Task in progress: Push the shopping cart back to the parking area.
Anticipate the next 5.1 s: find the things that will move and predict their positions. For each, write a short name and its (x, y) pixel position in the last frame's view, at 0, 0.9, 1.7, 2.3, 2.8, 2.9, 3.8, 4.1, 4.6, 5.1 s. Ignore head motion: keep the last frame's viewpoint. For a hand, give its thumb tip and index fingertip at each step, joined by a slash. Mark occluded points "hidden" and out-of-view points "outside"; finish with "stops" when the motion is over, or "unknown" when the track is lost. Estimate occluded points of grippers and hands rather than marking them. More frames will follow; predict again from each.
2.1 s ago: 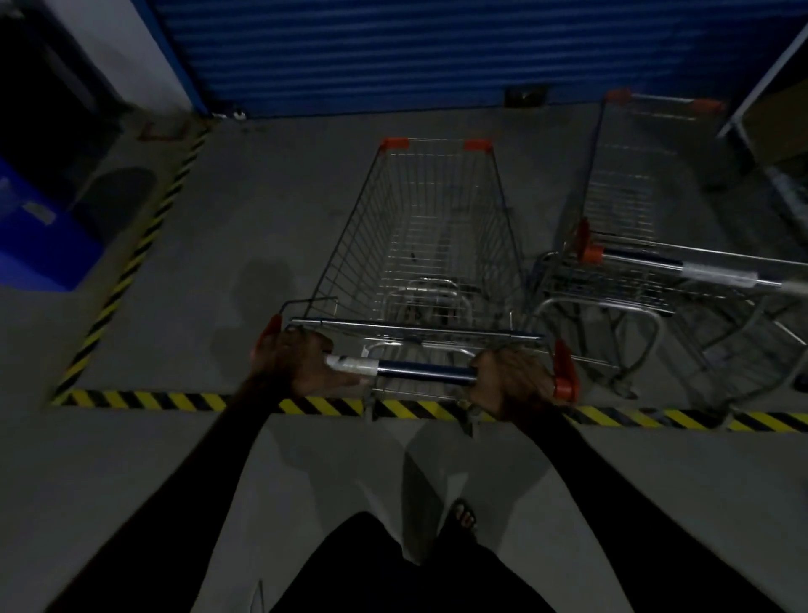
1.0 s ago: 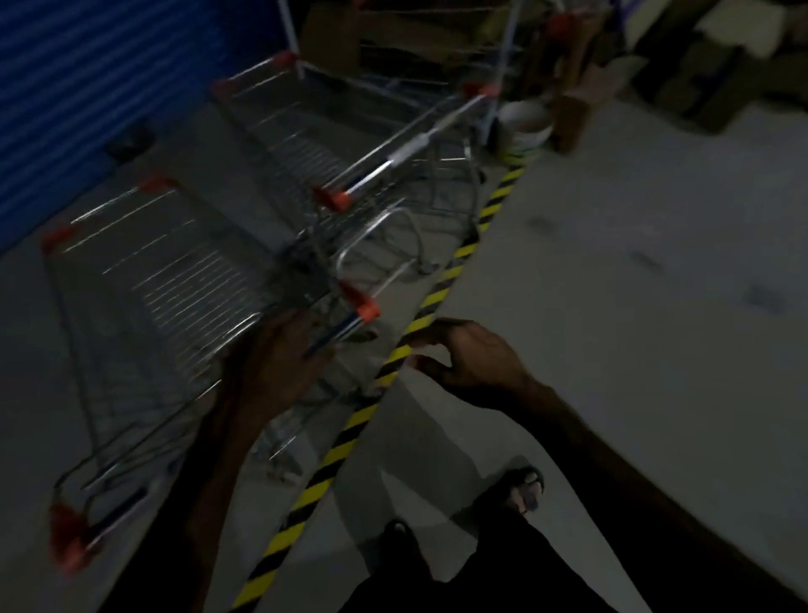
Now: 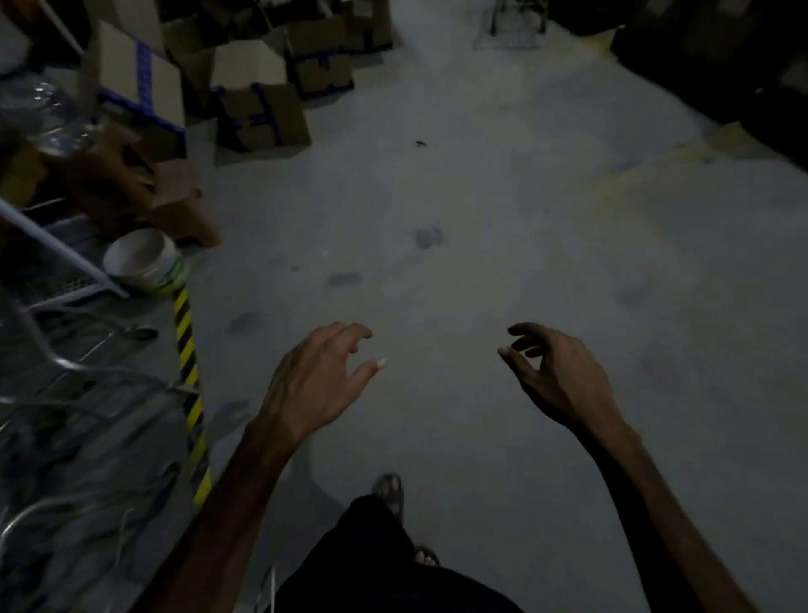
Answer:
wire shopping cart with one red front corner: (518, 15) (518, 15) (518, 15) (518, 15) (518, 15) (518, 15) (518, 15) (518, 15) outside outside
left hand: (381, 359)/(368, 336) (464, 100)/(459, 95) (504, 2)/(495, 7) outside outside outside outside outside outside outside
right hand: (499, 346)/(507, 330) (529, 90)/(539, 86) (551, 6)/(558, 3) outside outside outside outside outside outside outside

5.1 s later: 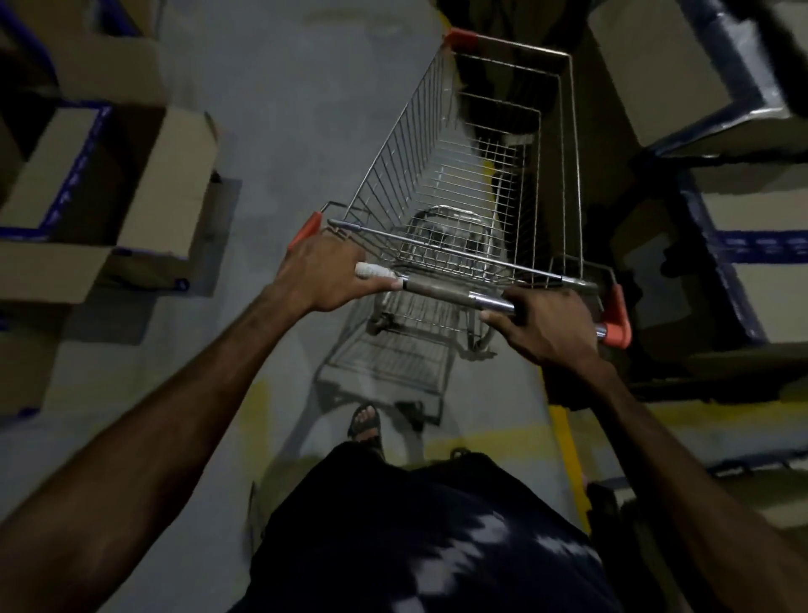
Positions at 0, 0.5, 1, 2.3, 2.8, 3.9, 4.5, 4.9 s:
wire shopping cart with one red front corner: (467, 202) (413, 309) outside hidden hidden hidden hidden hidden
left hand: (399, 278)/(346, 282) (394, 415)/(342, 446) outside outside unknown
right hand: (482, 310)/(512, 317) (480, 383)/(518, 358) (386, 547)/(417, 487) outside unknown

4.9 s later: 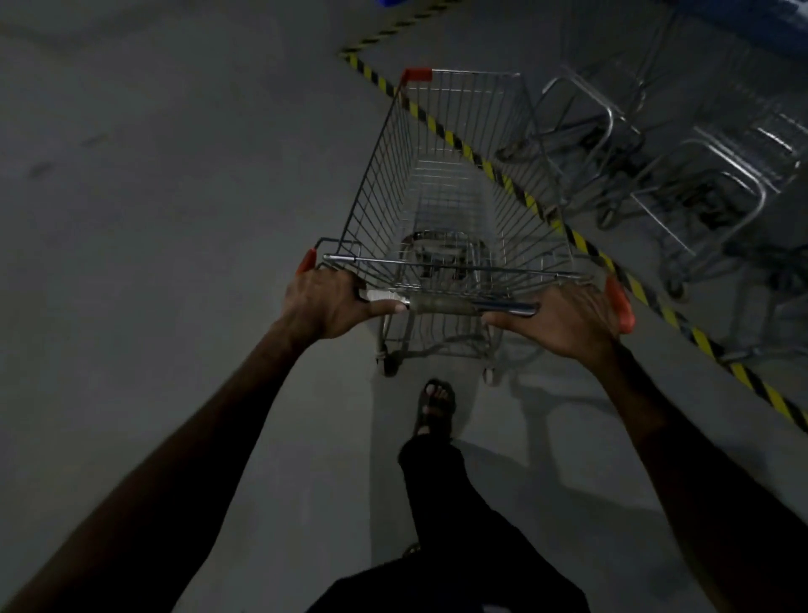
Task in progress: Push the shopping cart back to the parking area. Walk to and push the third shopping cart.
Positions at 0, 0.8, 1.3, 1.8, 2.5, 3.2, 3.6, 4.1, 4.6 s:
wire shopping cart with one red front corner: (452, 209) outside outside outside outside outside outside outside hidden
left hand: (403, 305)/(350, 309) (382, 45)/(350, 69) outside outside outside outside outside outside outside
right hand: (486, 316)/(553, 329) (438, 38)/(472, 72) outside outside outside outside outside outside outside

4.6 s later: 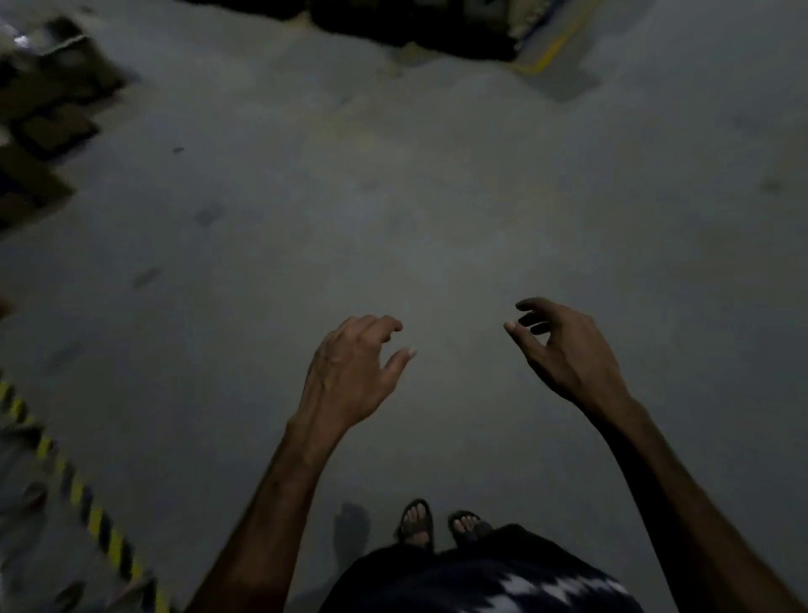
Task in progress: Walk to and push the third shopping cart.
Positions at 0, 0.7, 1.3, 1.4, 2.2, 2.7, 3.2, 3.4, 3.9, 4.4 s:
left hand: (412, 345)/(398, 326) (581, 242)/(573, 224) (758, 49)/(746, 36) (780, 20)/(770, 8) outside outside outside outside outside outside
right hand: (505, 319)/(514, 305) (678, 253)/(696, 245) outside outside outside outside outside outside outside outside

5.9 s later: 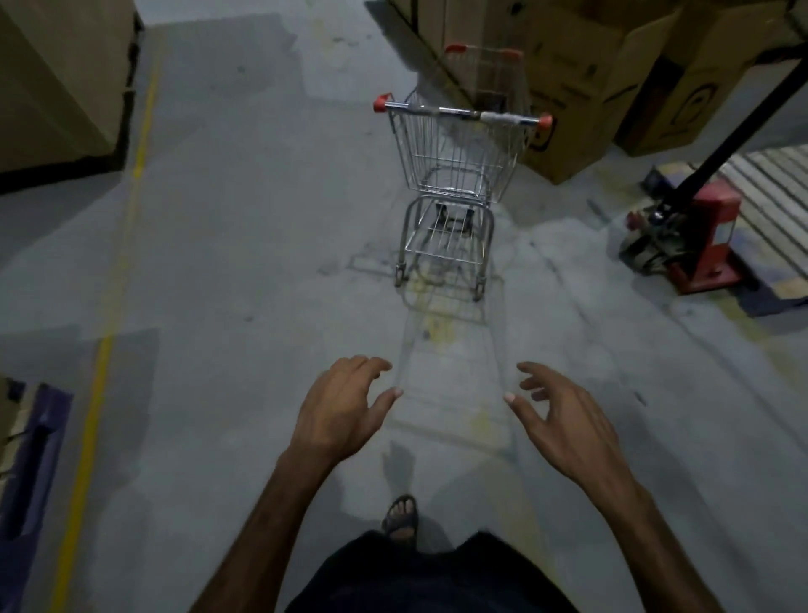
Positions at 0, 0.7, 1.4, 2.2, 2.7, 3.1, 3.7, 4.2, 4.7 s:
wire shopping cart with two red front corners: (457, 158) (457, 158) (469, 147) (360, 154) (252, 219) (167, 322) outside outside outside
left hand: (397, 385)/(384, 371) (417, 142)/(410, 136) (428, 102)/(398, 121) (394, 119)/(363, 150) (340, 157)/(327, 201) (282, 230)/(293, 285) (166, 465)/(230, 520) outside unknown
right hand: (506, 392)/(516, 365) (478, 133)/(493, 122) (466, 108)/(495, 123) (428, 106)/(455, 113) (359, 137)/(374, 135) (289, 205)/(296, 186) (151, 412)/(143, 374) outside unknown

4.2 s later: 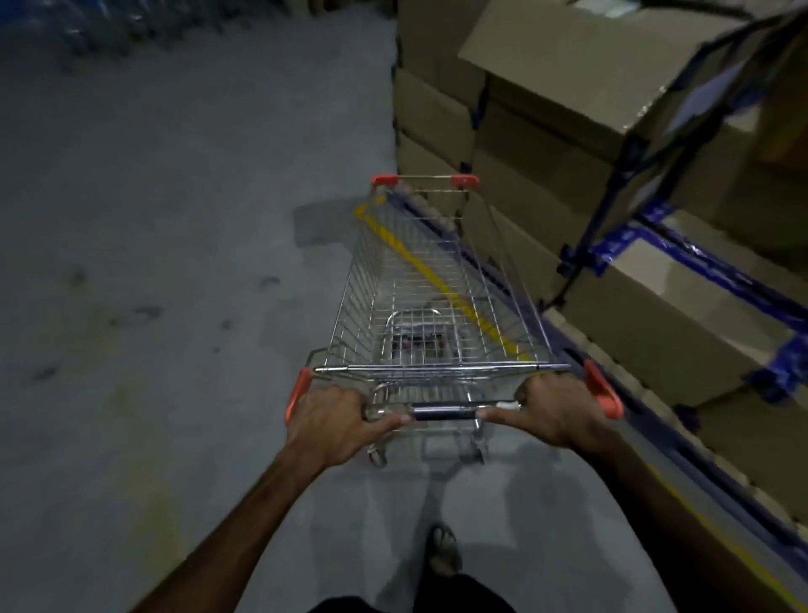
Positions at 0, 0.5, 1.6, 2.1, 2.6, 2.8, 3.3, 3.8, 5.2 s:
wire shopping cart with two red front corners: (427, 310) (307, 156) (193, 17) outside outside outside outside outside outside
left hand: (411, 412)/(357, 423) (313, 234)/(279, 261) (209, 64)/(192, 90) (160, 28)/(148, 54) (125, 3)/(116, 27) outside/(102, 9) outside outside outside
right hand: (480, 414)/(537, 417) (360, 227)/(404, 229) (236, 60)/(266, 67) (185, 26)/(211, 31) (148, 3)/(173, 11) outside/(160, 5) outside outside outside

